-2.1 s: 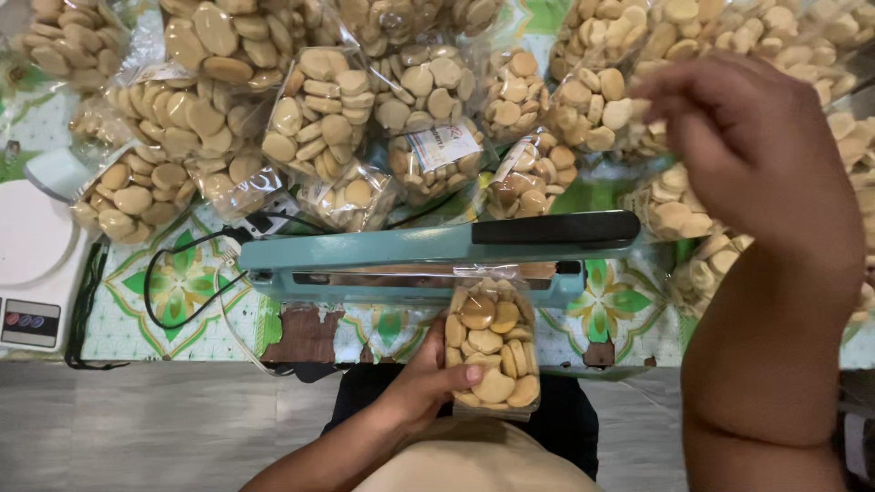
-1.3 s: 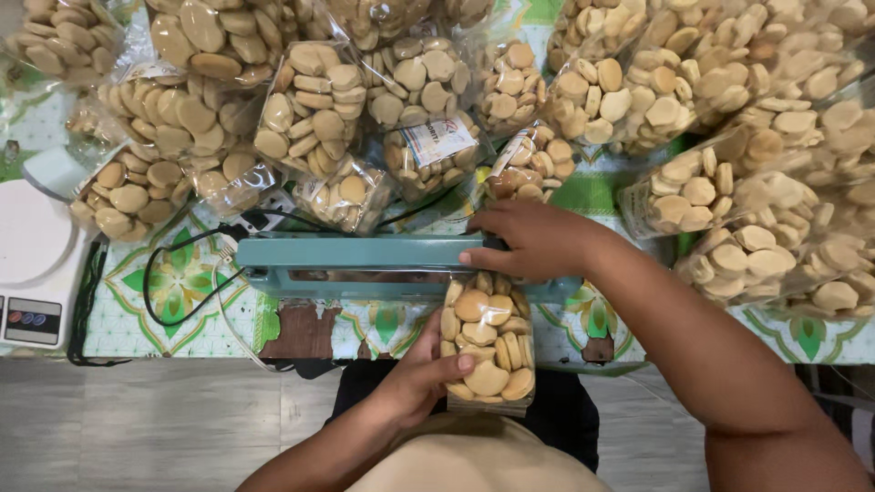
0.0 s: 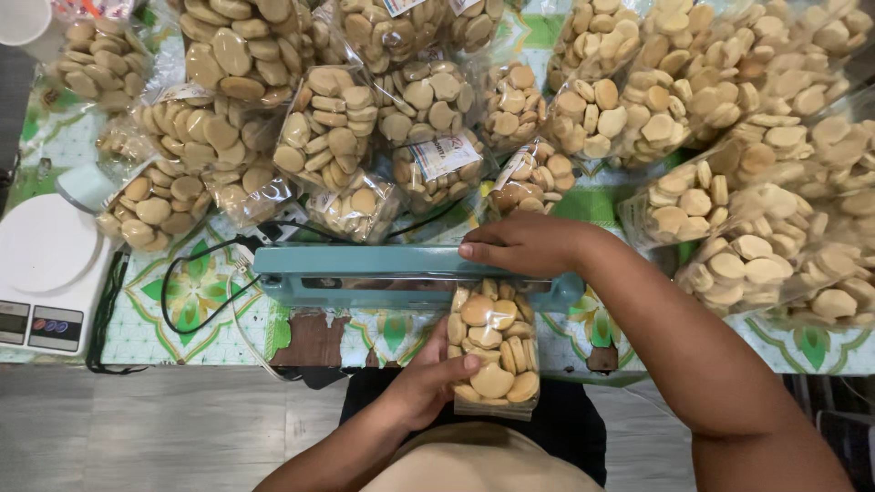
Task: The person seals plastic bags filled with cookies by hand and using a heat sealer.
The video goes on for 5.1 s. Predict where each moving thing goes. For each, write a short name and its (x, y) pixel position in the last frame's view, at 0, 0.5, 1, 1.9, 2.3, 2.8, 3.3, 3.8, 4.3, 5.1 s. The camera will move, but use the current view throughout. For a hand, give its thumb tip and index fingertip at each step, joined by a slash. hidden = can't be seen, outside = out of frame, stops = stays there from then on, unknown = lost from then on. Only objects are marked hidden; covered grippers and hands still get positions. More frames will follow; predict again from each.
clear bag of cookies: (494, 346) (494, 347) (494, 347) (489, 347) (491, 345) (490, 347) (492, 347) (381, 19) outside outside
labelled bag of browner cookies: (530, 179) (530, 179) (530, 179) (530, 179) (530, 179) (530, 179) (530, 179) (530, 177) (502, 129) (482, 109)
left hand: (475, 359)/(479, 313) (473, 358)/(479, 310) (473, 358)/(477, 309) (471, 358)/(477, 310) (472, 356)/(477, 313) (471, 358)/(479, 310) (474, 367)/(477, 314) (405, 108)/outside (421, 23)/outside (479, 240)/(468, 161)
right hand: (465, 251)/(467, 246) (465, 249)/(467, 249) (466, 251)/(469, 249) (537, 162)/(523, 149) (527, 266)/(504, 214) (557, 297)/(492, 267) (510, 292)/(503, 275) (558, 237)/(573, 168) (499, 172)/(536, 100) (624, 149)/(623, 134)

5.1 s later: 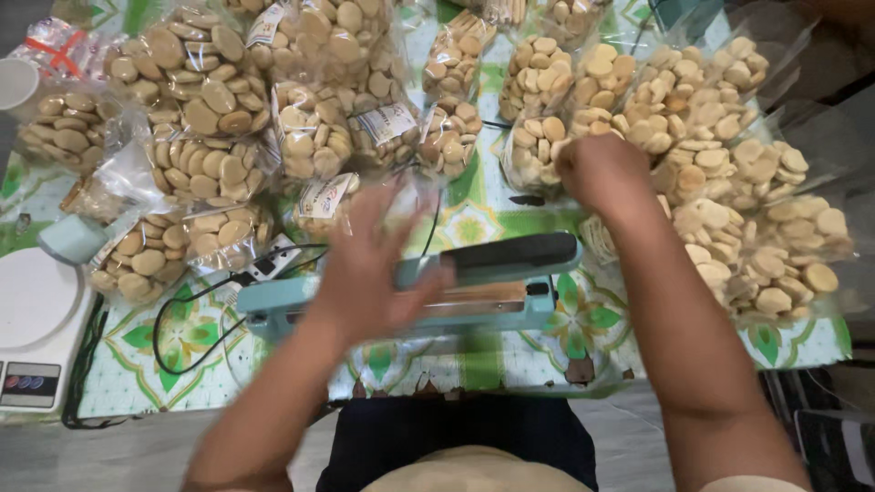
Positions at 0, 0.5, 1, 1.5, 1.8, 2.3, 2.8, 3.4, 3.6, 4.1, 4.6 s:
clear bag of cookies: (539, 150) (677, 292) (446, 366) (447, 385) (444, 380) (445, 371) (440, 374) (446, 373) (443, 368) (454, 370) (448, 377)
left hand: (443, 266)/(425, 196) (439, 353)/(408, 307) (467, 401)/(443, 343) (454, 460)/(405, 336) (457, 425)/(395, 340) (431, 418)/(399, 347) (425, 340)/(426, 336) (432, 372)/(433, 366) (440, 389)/(436, 373) (431, 367)/(438, 359) (426, 368)/(439, 360)
right hand: (568, 173)/(567, 160) (730, 308)/(732, 288) (480, 438)/(488, 370) (467, 466)/(474, 324) (475, 399)/(484, 328) (487, 420)/(477, 325) (473, 415)/(452, 405) (444, 414)/(428, 405) (446, 397)/(424, 385) (477, 355)/(464, 329) (478, 360)/(468, 341)

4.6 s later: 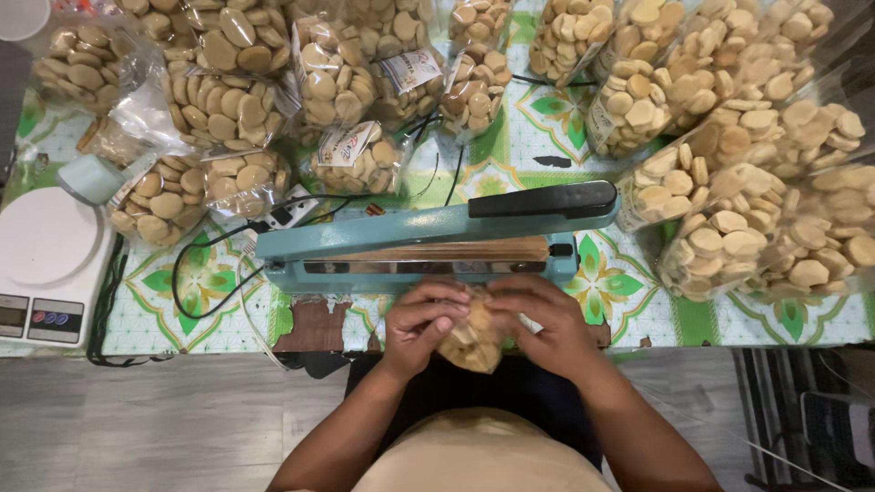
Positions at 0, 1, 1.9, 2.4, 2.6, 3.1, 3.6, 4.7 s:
clear bag of cookies: (473, 332) (478, 328) (471, 324) (464, 322) (473, 327) (488, 351) stops
left hand: (453, 321)/(465, 315) (466, 328)/(475, 322) (453, 327)/(463, 319) (434, 318)/(445, 313) (455, 326)/(461, 317) (466, 394)/(460, 393) (478, 386)/(481, 382) (465, 385)/(465, 379)
right hand: (505, 317)/(496, 297) (511, 303)/(507, 299) (495, 350)/(488, 308) (489, 333)/(478, 298) (495, 331)/(490, 313) (528, 386)/(530, 376) (519, 369)/(523, 368) (522, 371)/(525, 367)

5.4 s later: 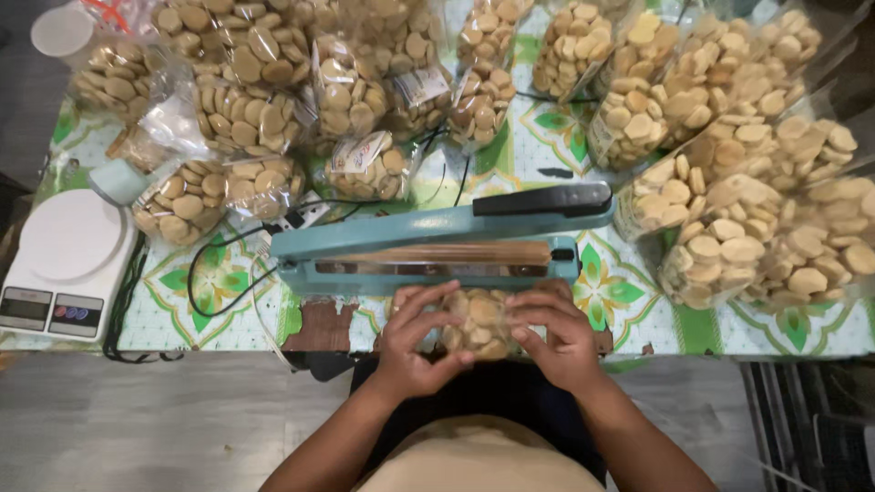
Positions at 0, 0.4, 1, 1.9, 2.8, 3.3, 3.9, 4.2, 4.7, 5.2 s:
clear bag of cookies: (479, 324) (488, 319) (484, 319) (482, 340) (483, 332) (487, 335) (490, 338) (491, 335) stops
left hand: (470, 349)/(459, 321) (476, 332)/(477, 318) (472, 323)/(466, 313) (469, 378)/(472, 287) (467, 322)/(468, 300) (471, 322)/(474, 298) (462, 317)/(474, 299) (463, 312)/(477, 295) stops
right hand: (509, 331)/(509, 317) (504, 330)/(500, 314) (496, 323)/(505, 314) (494, 314)/(497, 300) (552, 134)/(532, 145) (483, 242)/(510, 243) (481, 246)/(490, 246) (478, 243)/(486, 247) (475, 243)/(482, 246) (476, 243)/(481, 242)

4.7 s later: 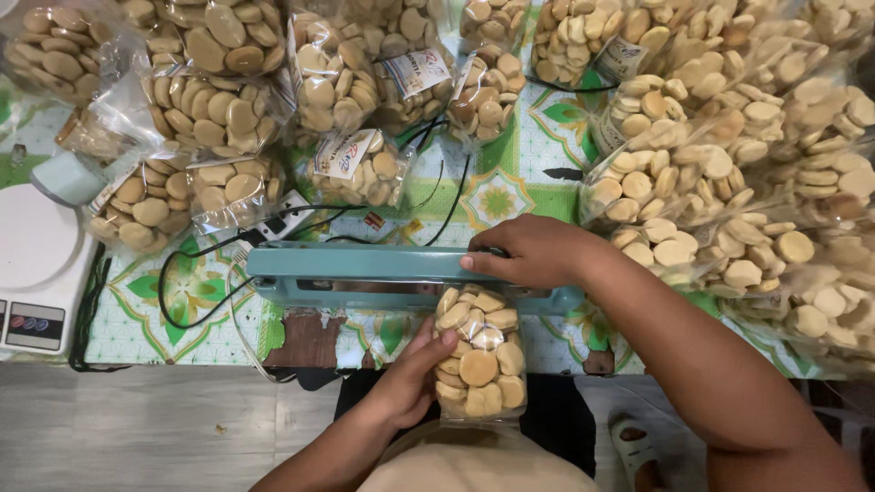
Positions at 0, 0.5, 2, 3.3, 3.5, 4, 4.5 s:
clear bag of cookies: (480, 354) (478, 352) (479, 352) (364, 265) outside hidden hidden
clear bag of cookies: (656, 246) (656, 246) (656, 246) (656, 246) (656, 246) (645, 250) (626, 373)
left hand: (451, 332)/(468, 309) (450, 332)/(467, 310) (451, 335)/(463, 311) (280, 234)/(336, 173) outside outside/(546, 491) (537, 447)/(521, 320)
right hand: (467, 263)/(475, 260) (467, 263)/(473, 255) (551, 320)/(510, 265) (545, 345)/(562, 317) (571, 352)/(579, 329) (641, 254)/(647, 226) (612, 390)/(620, 377)

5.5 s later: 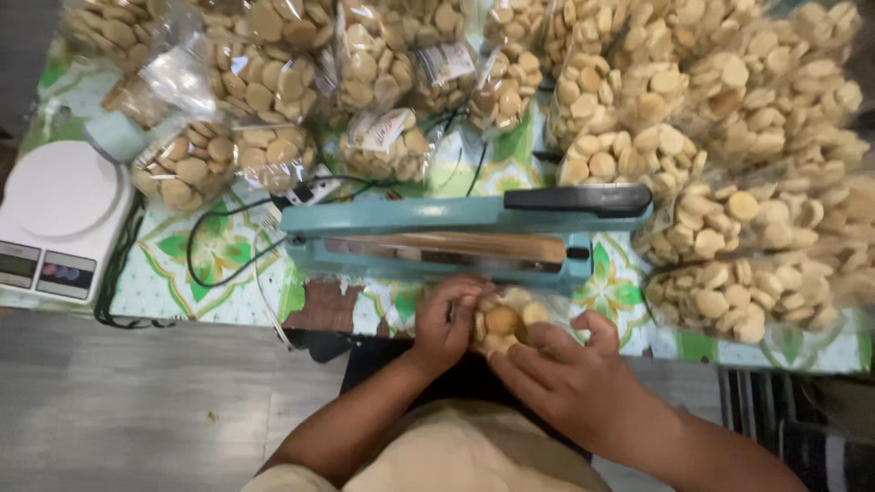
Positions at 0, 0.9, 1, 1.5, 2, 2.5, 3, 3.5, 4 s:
clear bag of cookies: (506, 323) (488, 323) (488, 320) (491, 322) (504, 323) (487, 330) (482, 320) (478, 320) (487, 322)
left hand: (471, 302)/(475, 300) (487, 326)/(485, 312) (487, 319)/(485, 310) (467, 311)/(477, 310) (484, 317)/(490, 314) (468, 316)/(480, 314) (456, 314)/(474, 314) (454, 312)/(469, 312) (469, 325)/(472, 321)
right hand: (528, 392)/(501, 368) (495, 337)/(475, 322) (515, 333)/(490, 316) (516, 313)/(508, 288) (521, 297)/(525, 293) (522, 333)/(512, 311) (503, 349)/(497, 297) (504, 341)/(494, 300) (506, 332)/(510, 326)

